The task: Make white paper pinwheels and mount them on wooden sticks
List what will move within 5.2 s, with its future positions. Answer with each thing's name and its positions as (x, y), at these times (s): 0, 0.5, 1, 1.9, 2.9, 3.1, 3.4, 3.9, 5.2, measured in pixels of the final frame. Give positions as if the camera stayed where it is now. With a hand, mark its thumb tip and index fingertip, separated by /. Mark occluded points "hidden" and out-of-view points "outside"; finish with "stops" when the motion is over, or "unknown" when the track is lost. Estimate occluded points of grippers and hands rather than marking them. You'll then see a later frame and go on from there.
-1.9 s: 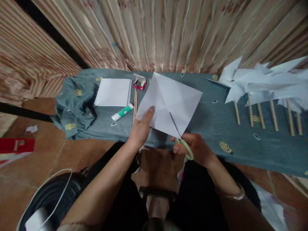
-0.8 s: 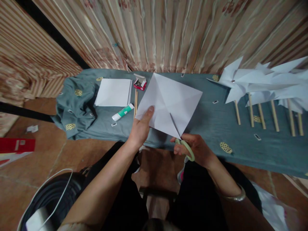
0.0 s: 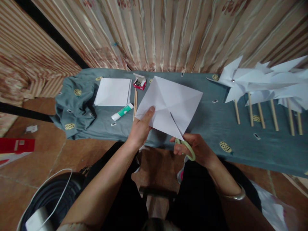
creased white paper square: (168, 107) (167, 106) (167, 106) (174, 130) (177, 103) (168, 106) (150, 93) (156, 94) (157, 96)
scissors with pale green handles: (182, 139) (182, 139) (181, 139) (210, 121) (211, 116) (204, 118) (185, 133) (182, 140) (181, 139)
left hand: (154, 106)/(155, 103) (154, 106)/(155, 102) (154, 106)/(155, 103) (163, 117)/(163, 119) (169, 119)/(166, 111) (154, 108)/(155, 107) (134, 97)/(136, 98) (139, 99)/(141, 98) (140, 100)/(142, 100)
right hand: (171, 148)/(171, 146) (169, 149)/(171, 145) (169, 149)/(170, 145) (193, 127)/(195, 123) (193, 116)/(196, 115) (187, 119)/(188, 117) (179, 142)/(173, 137) (182, 151)/(171, 145) (175, 152)/(172, 146)

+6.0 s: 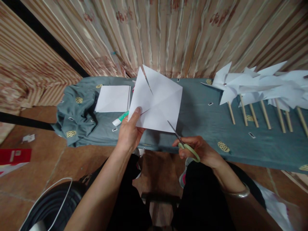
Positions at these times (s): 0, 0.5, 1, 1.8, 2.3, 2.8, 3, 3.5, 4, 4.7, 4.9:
creased white paper square: (156, 101) (156, 102) (164, 107) (163, 106) (163, 108) (164, 107) (164, 107) (169, 110) stops
left hand: (142, 106)/(143, 105) (148, 109)/(144, 108) (154, 114)/(151, 114) (155, 113)/(153, 114) (159, 117)/(153, 114) (157, 113)/(152, 113) (157, 113)/(152, 113) (161, 116)/(156, 116) (160, 116)/(157, 117) (155, 113)/(154, 114) (155, 113)/(154, 114)
right hand: (176, 155)/(174, 148) (176, 154)/(174, 148) (180, 152)/(172, 147) (178, 152)/(174, 146) (176, 153)/(173, 146) (176, 151)/(174, 147) (176, 152)/(174, 146) (176, 154)/(174, 144) (176, 154)/(177, 145) (175, 153)/(181, 148) (175, 153)/(183, 149)

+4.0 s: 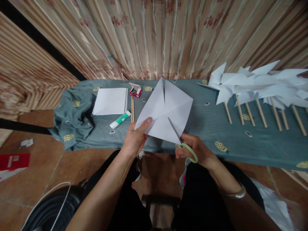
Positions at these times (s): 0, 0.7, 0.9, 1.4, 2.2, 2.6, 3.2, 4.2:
creased white paper square: (165, 112) (164, 111) (164, 111) (164, 111) (156, 108) (167, 122) (179, 117) (147, 107)
scissors with pale green handles: (181, 142) (181, 142) (181, 142) (181, 142) (186, 145) (213, 125) (208, 120) (176, 143)
left hand: (156, 118)/(153, 118) (151, 115)/(150, 116) (151, 115)/(150, 116) (151, 115)/(151, 116) (142, 111)/(142, 111) (150, 119)/(150, 120) (160, 126)/(169, 119) (137, 110)/(138, 104)
right hand: (173, 155)/(174, 146) (171, 155)/(178, 149) (171, 154)/(180, 150) (172, 155)/(178, 150) (186, 159)/(175, 149) (211, 127)/(197, 123) (191, 120)/(195, 119) (171, 155)/(168, 151)

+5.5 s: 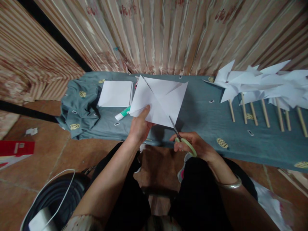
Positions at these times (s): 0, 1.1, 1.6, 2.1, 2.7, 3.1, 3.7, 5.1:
creased white paper square: (159, 101) (157, 101) (163, 104) (164, 105) (164, 105) (164, 105) (168, 107) (170, 109)
left hand: (150, 105)/(151, 99) (149, 105)/(147, 96) (154, 108)/(154, 101) (155, 109)/(153, 100) (155, 109)/(154, 101) (155, 109)/(154, 101) (159, 111)/(158, 103) (160, 113)/(159, 104)

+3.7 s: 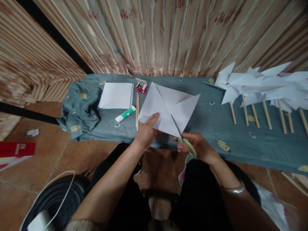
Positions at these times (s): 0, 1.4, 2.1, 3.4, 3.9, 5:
creased white paper square: (168, 109) (170, 111) (169, 112) (172, 116) (168, 115) (169, 110)
scissors with pale green handles: (182, 137) (183, 137) (183, 138) (201, 129) (190, 135) (186, 135)
left hand: (159, 113)/(158, 105) (161, 115)/(160, 106) (161, 115)/(160, 106) (172, 116)/(170, 108) (163, 113)/(164, 110) (160, 110)/(162, 105)
right hand: (174, 148)/(172, 144) (174, 148)/(174, 143) (175, 145)/(175, 144) (195, 130)/(198, 125) (188, 139)/(182, 141) (186, 138)/(177, 140)

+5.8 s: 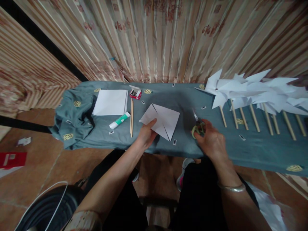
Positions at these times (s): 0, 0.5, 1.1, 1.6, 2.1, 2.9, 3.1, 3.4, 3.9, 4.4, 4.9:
scissors with pale green handles: (198, 124) (195, 120) (190, 121) stops
green and white glue stick: (120, 120) (120, 120) (121, 117) (165, 136) (174, 123) (165, 111) (164, 112) stops
white glue stick cap: (113, 125) (113, 125) (114, 125) (150, 141) (153, 134) hidden hidden hidden hidden hidden hidden
left hand: (158, 120)/(158, 115) (132, 120)/(127, 110) (123, 122)/(123, 117) (161, 143)/(163, 139) (160, 134)/(162, 129) (151, 130)/(159, 127) (151, 132)/(159, 128) (150, 132)/(160, 126) (153, 131)/(164, 124) stops
right hand: (194, 130)/(201, 120) (193, 126)/(199, 117) (187, 124)/(192, 115) (167, 135)/(168, 130) (179, 119)/(177, 119) (162, 113)/(164, 104) (161, 115)/(162, 106) (160, 116)/(161, 107) (160, 120)/(160, 116) (160, 119)/(160, 118) (157, 120)/(160, 119)

